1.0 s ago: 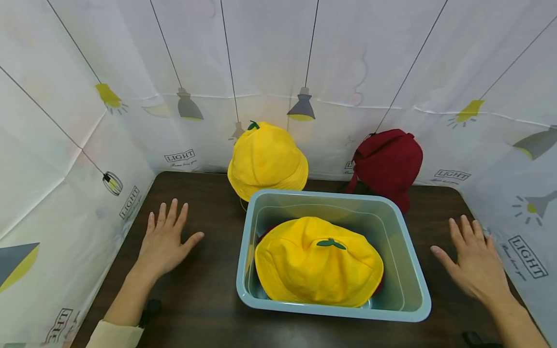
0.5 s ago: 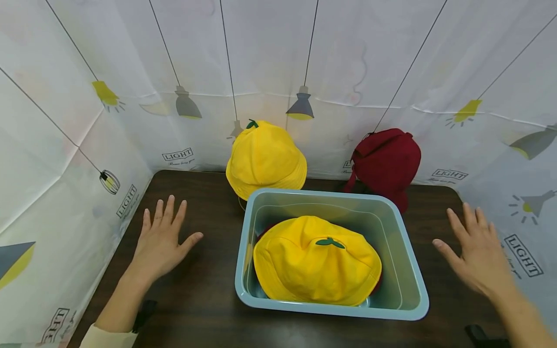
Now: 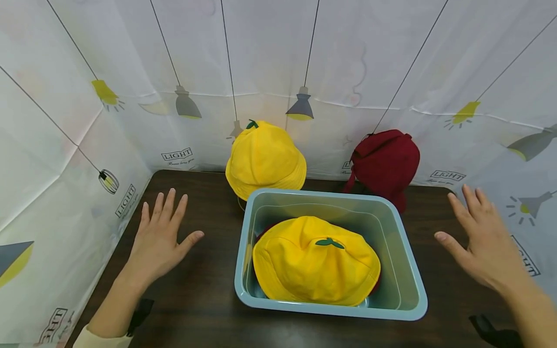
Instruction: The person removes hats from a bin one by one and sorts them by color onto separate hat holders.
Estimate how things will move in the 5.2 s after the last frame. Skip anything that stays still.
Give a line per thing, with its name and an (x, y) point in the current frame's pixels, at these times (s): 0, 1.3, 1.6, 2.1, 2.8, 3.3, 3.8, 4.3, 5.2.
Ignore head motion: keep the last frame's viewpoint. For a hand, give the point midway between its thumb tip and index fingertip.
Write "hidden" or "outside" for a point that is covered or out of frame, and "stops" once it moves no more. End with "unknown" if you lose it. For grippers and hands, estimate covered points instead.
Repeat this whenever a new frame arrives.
left hand: (203, 213) (225, 215) (234, 217) (250, 226) (255, 232) stops
right hand: (446, 210) (406, 223) (389, 228) (370, 235) (350, 243) (340, 242) (337, 240) (334, 240) (341, 233)

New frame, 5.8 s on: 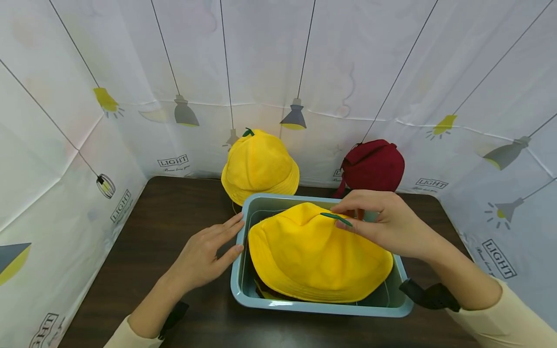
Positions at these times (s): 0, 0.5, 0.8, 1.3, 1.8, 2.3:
yellow bucket hat with green sprout: (319, 252) (327, 241) (327, 230) (324, 208) (311, 174) (302, 147)
right hand: (343, 218) (354, 202) (356, 187) (356, 160) (343, 118) (332, 88)

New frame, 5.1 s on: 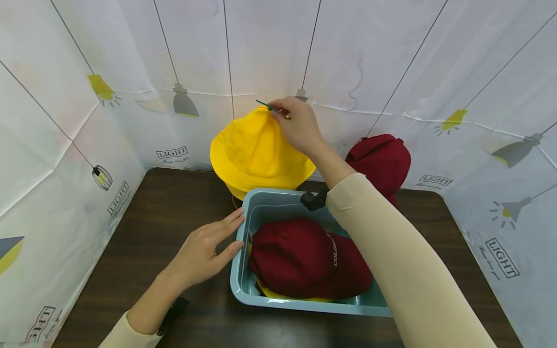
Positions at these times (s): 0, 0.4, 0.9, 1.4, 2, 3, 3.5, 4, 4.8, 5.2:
right hand: (277, 113) (273, 120) (273, 119) (286, 112) (308, 121) (324, 168) (315, 192) (305, 213) (302, 237) (302, 243)

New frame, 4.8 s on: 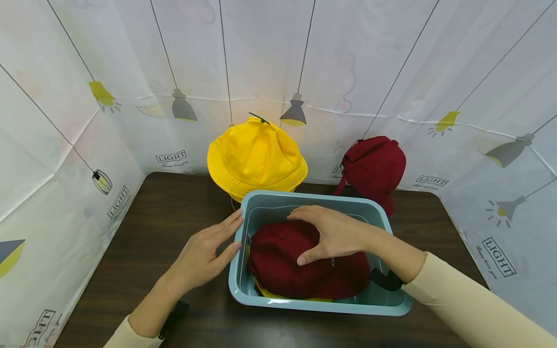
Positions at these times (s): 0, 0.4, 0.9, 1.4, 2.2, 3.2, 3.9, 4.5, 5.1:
dark red baseball cap with white lettering: (305, 261) (305, 261) (305, 261) (305, 261) (305, 261) (306, 255) (311, 247) (318, 234) (333, 214)
right hand: (299, 237) (299, 244) (299, 247) (298, 246) (302, 239) (311, 230) (320, 220) (329, 208) (355, 186)

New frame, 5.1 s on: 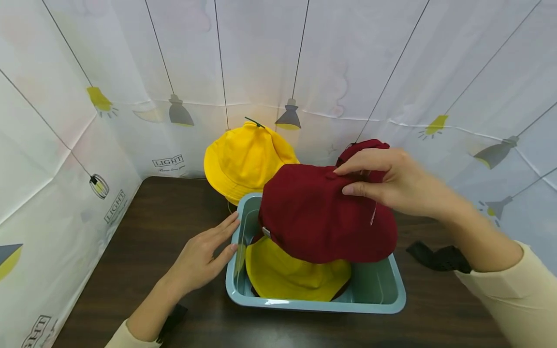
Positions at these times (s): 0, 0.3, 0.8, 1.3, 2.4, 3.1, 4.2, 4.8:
dark red baseball cap with white lettering: (326, 214) (336, 198) (354, 173) (367, 158) (378, 153) (372, 163) (366, 171) (365, 173)
right hand: (347, 186) (362, 168) (389, 141) (401, 123) (406, 123) (397, 137) (388, 144) (384, 149)

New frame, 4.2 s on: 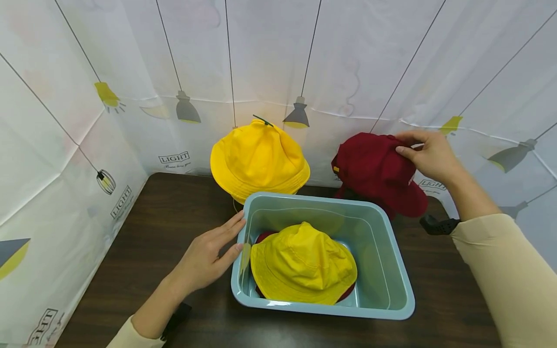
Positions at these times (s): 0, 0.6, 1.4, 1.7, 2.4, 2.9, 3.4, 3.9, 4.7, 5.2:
right hand: (399, 145) (395, 150) (400, 143) (400, 146) (385, 164) (366, 180) (347, 192) (335, 210) (322, 224) (317, 236)

